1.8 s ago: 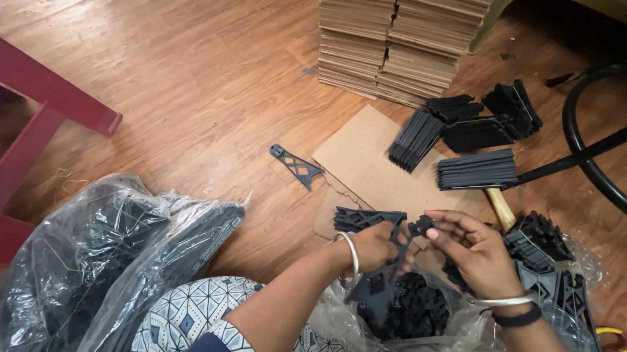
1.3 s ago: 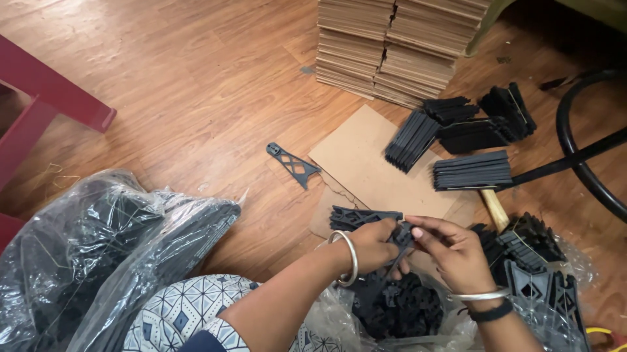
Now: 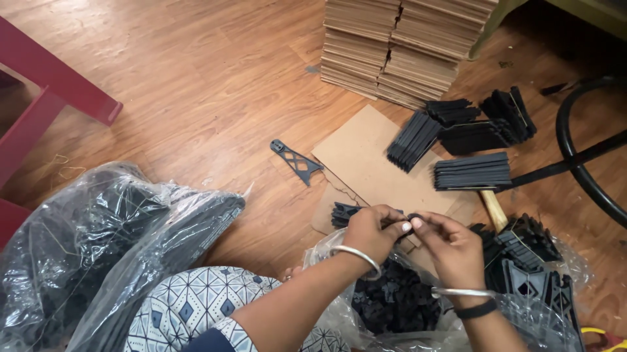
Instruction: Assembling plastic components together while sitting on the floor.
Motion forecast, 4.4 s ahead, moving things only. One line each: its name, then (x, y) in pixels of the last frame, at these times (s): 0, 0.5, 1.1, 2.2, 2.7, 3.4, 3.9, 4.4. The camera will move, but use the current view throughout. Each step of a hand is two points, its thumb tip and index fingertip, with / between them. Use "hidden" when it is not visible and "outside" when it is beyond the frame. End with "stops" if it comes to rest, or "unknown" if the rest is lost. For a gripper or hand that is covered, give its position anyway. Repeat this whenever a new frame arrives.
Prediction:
black plastic lattice bracket: (390, 244) (395, 250) (388, 225) (260, 171) stops
black plastic lattice bracket: hidden hidden hidden (374, 191) (387, 248) (378, 260) (391, 263) (387, 262)
small black plastic clip: (412, 220) (414, 214) (390, 193) (240, 157) stops
small black plastic clip: hidden hidden hidden hidden hidden (432, 219) (408, 234) (411, 233)
left hand: (405, 226)/(400, 223) (406, 220)/(402, 217) (379, 198)/(375, 201) (340, 183)/(331, 191) (392, 204)/(387, 204) (399, 232)/(398, 236) (405, 248)/(405, 244) (412, 248)/(408, 241)
right hand: (417, 226)/(417, 217) (412, 226)/(412, 225) (406, 230)/(409, 223) (401, 259)/(401, 257) (407, 246)/(410, 246) (446, 226)/(440, 217) (418, 233)/(408, 220) (423, 233)/(412, 221)

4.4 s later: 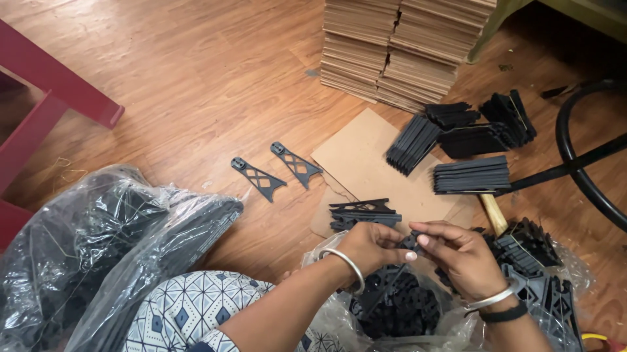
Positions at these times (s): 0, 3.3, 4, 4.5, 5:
black plastic lattice bracket: (387, 269) (241, 87) stops
small black plastic clip: (411, 241) (225, 76) stops
left hand: (412, 256)/(408, 248) (343, 189)/(318, 188) (340, 191)/(318, 189) (342, 190)/(325, 190) (345, 206)/(333, 203)

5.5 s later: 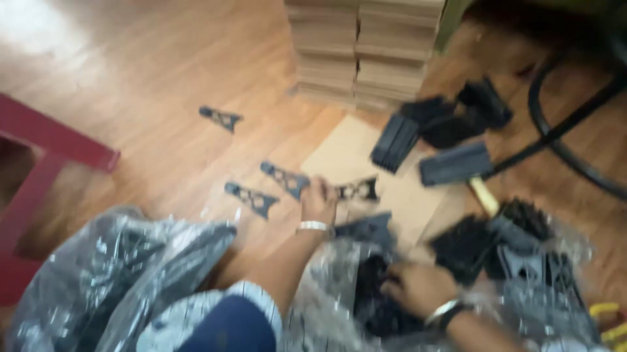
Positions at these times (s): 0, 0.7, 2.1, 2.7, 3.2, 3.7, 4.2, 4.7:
black plastic lattice bracket: (352, 191) (371, 261) (385, 263) (381, 267) (385, 261) (382, 267) (383, 257) (381, 264)
small black plastic clip: hidden (403, 233) (400, 225) (397, 230) (398, 227) (393, 232) (390, 235) (389, 234)
left hand: (331, 188)/(326, 187) (372, 219)/(356, 204) (392, 237)/(395, 243) (385, 227)/(392, 236) (386, 224)/(391, 235) (385, 230)/(388, 238) (396, 243)/(381, 239) (383, 233)/(378, 233)
right hand: (385, 286)/(389, 277) (411, 233)/(403, 239) (408, 224)/(402, 215) (407, 227)/(400, 221) (411, 221)/(402, 216) (401, 232)/(395, 224) (398, 238)/(391, 228) (397, 239)/(391, 239)

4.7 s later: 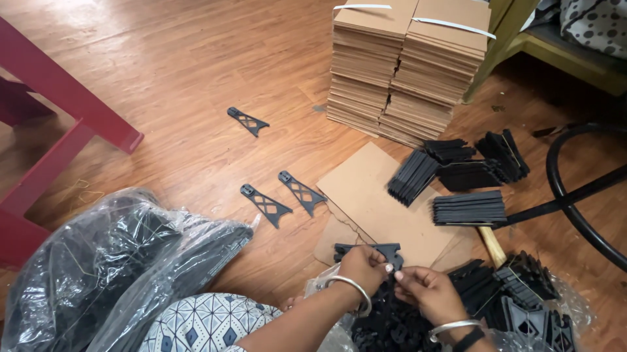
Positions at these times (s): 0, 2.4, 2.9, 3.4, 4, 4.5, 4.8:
black plastic lattice bracket: (384, 298) (303, 225) stops
small black plastic clip: (394, 269) (282, 237) stops
right hand: (403, 275)/(396, 274) (411, 311)/(422, 310) (399, 330)/(408, 320) (412, 351)/(409, 321) (416, 334)/(407, 321) (411, 335)/(406, 319) (410, 331)/(407, 318)

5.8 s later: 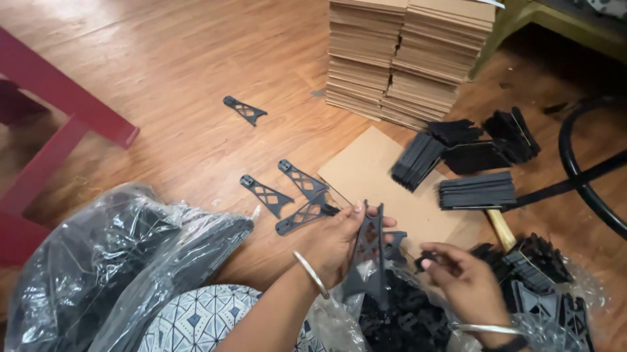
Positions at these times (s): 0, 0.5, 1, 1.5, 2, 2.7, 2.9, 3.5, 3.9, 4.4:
black plastic lattice bracket: (368, 252) (379, 277) (380, 289) (380, 288) (380, 282) (381, 297) (379, 290) (387, 287) (288, 184) (235, 153)
black plastic lattice bracket: (331, 210) (331, 210) (331, 210) (331, 210) (331, 210) (331, 210) (331, 210) (331, 210) (331, 210) (341, 223)
small black plastic clip: (425, 261) (432, 240) (418, 245) (395, 258) (392, 258) (390, 266) (390, 249) (389, 249) (262, 167) (212, 156)
left hand: (356, 204)/(374, 211) (390, 244)/(396, 257) (393, 247)/(398, 259) (392, 249)/(392, 261) (393, 254)/(387, 257) (398, 272)/(389, 272) (393, 253)/(390, 251) (388, 253)/(380, 252) (276, 170)/(273, 183) (333, 210)/(322, 214)
right hand: (422, 267)/(418, 251) (446, 245)/(449, 235) (439, 241)/(435, 228) (407, 261)/(403, 245) (405, 255)/(403, 241) (400, 258)/(403, 256) (407, 257)/(401, 254) (400, 256)/(403, 255) (408, 270)/(407, 271) (391, 335)/(404, 312)

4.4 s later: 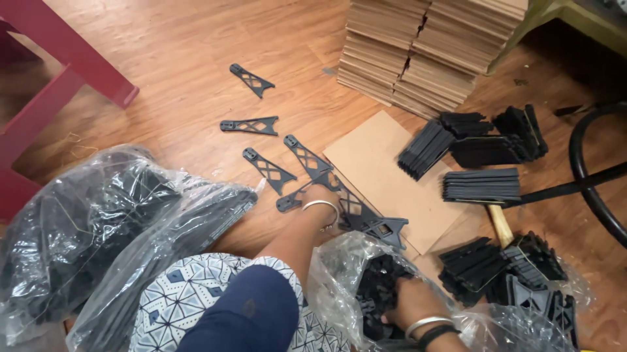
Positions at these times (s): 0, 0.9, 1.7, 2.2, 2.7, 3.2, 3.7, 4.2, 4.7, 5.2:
black plastic lattice bracket: (352, 204) (278, 148) (314, 167) (352, 186) (404, 269) (396, 269) (381, 275) (382, 285) (385, 277) (388, 268)
small black plastic clip: (250, 154) (250, 154) (243, 152) (283, 144) stops
small black plastic clip: hidden hidden (408, 276) (406, 272) (425, 235) (405, 239) (397, 251) (412, 241) (415, 242) (407, 243)
left hand: (339, 194)/(327, 196) (271, 153)/(259, 167) (249, 165)/(235, 169) (351, 162)/(356, 153) (410, 257)/(415, 246) (401, 242)/(401, 245) (397, 260)/(392, 255) (391, 265)/(390, 260) (410, 291)/(388, 266) (383, 278)/(389, 269)
right hand: (385, 318)/(399, 297) (389, 317)/(395, 304) (411, 280)/(407, 272) (415, 284)/(406, 274) (433, 239)/(429, 226) (412, 244)/(408, 231) (401, 255)/(404, 245) (421, 242)/(417, 227) (426, 245)/(421, 234) (417, 249)/(410, 234)

